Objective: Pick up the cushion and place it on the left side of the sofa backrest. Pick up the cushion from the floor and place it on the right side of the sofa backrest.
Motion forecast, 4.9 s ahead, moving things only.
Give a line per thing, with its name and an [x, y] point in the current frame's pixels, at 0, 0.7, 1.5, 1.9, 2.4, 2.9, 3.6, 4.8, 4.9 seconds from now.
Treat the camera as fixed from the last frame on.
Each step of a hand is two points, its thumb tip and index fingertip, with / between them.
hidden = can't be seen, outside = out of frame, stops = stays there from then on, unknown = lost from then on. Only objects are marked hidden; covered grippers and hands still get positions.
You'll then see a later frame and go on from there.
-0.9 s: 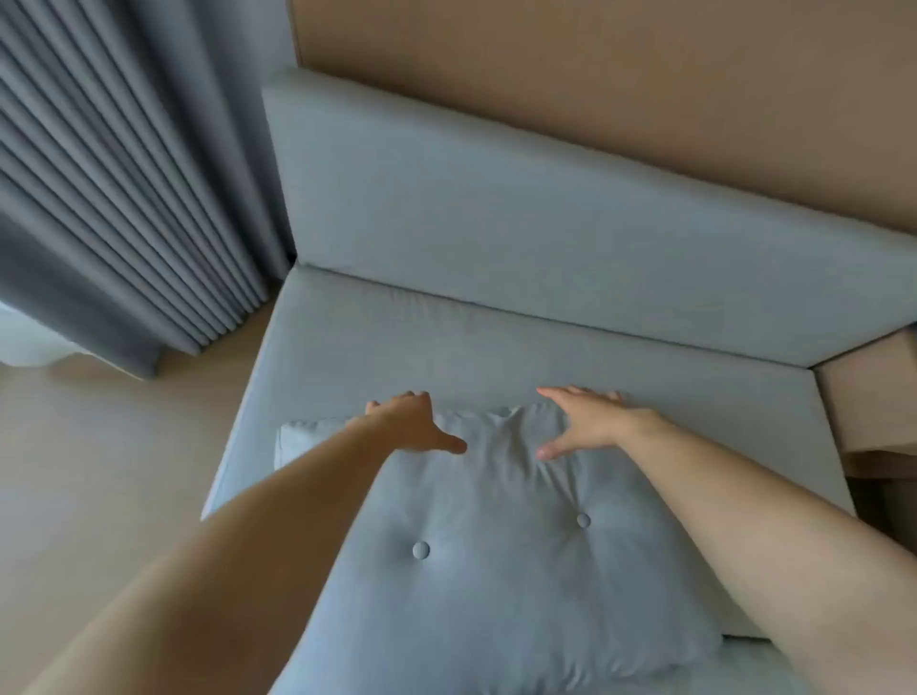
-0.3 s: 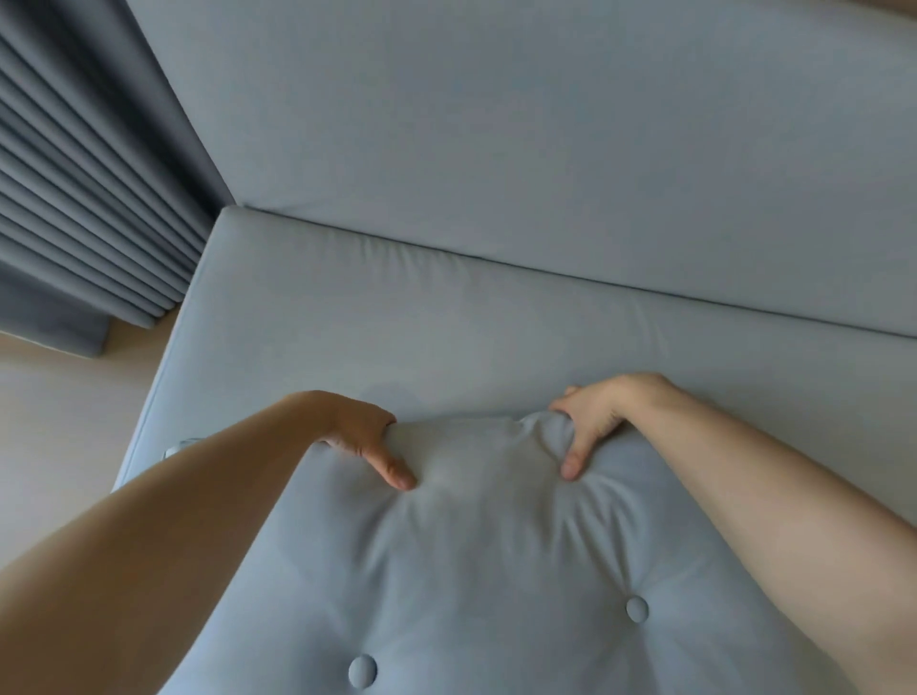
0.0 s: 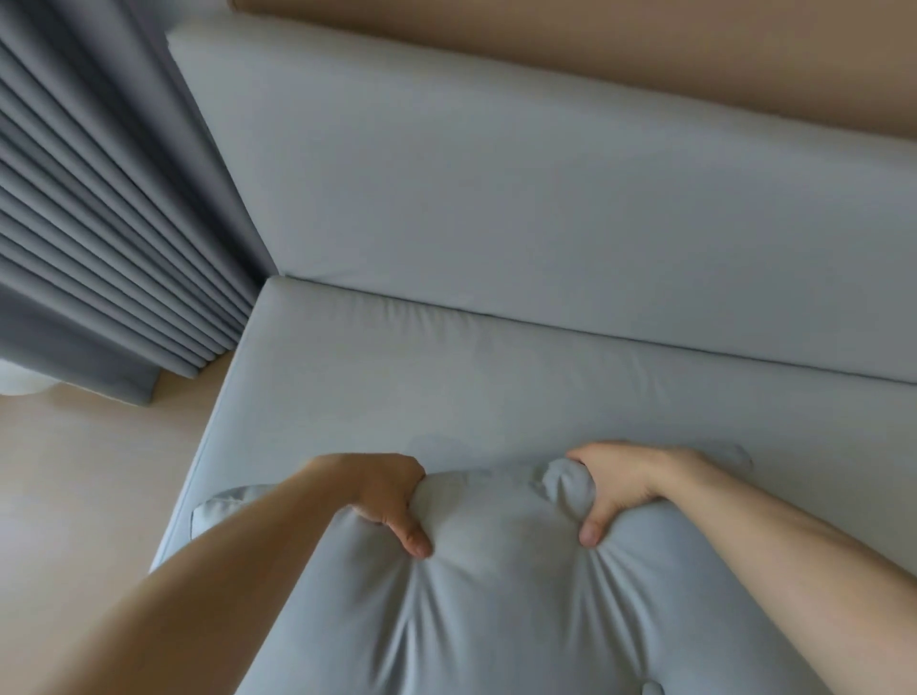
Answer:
gray button-tufted cushion: [502, 631] [457, 267] stops
left hand: [425, 562]/[413, 520] [358, 186]/[374, 111] [486, 271]/[447, 99] outside/[792, 651] outside outside outside unknown
right hand: [581, 547]/[565, 489] [569, 227]/[610, 130] [607, 315]/[691, 174] outside outside outside outside unknown

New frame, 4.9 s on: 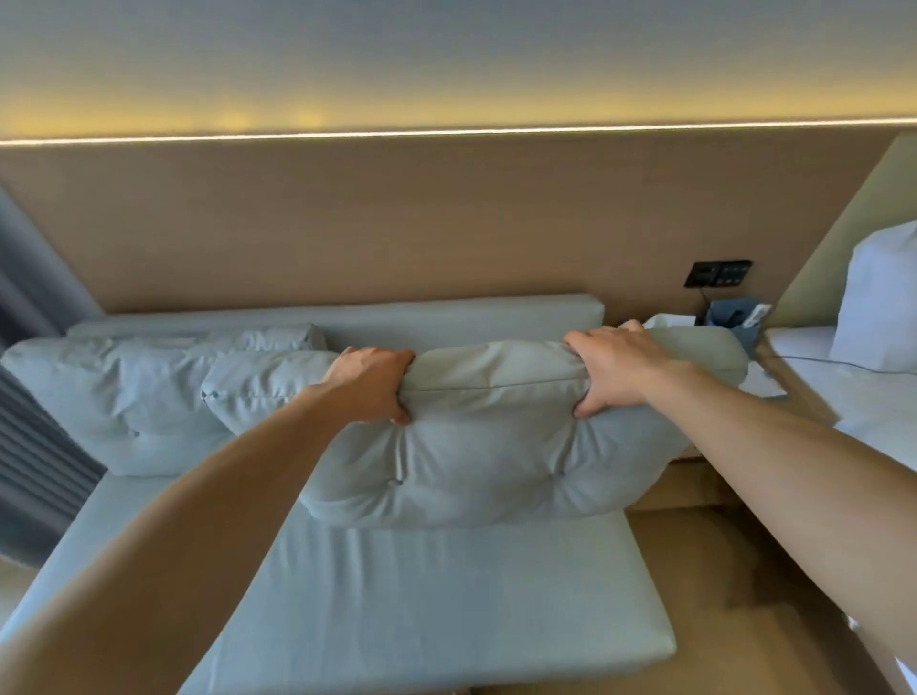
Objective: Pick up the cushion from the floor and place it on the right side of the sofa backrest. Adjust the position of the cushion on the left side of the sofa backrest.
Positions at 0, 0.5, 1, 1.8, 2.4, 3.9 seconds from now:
gray button-tufted cushion: [160, 398] [160, 398] [160, 398] [160, 398] [160, 398] [208, 394]
gray button-tufted cushion: [484, 433] [476, 388] [481, 408] [473, 401] [484, 396] [484, 396]
left hand: [411, 425]/[407, 380] [428, 343]/[426, 319] [444, 363]/[440, 321] [462, 362]/[462, 318] [346, 334]/[297, 319] [102, 340]/[62, 340]
right hand: [570, 418]/[571, 358] [526, 332]/[527, 302] [525, 354]/[518, 317] [575, 307]/[582, 331] [421, 309]/[428, 279] [232, 360]/[207, 330]

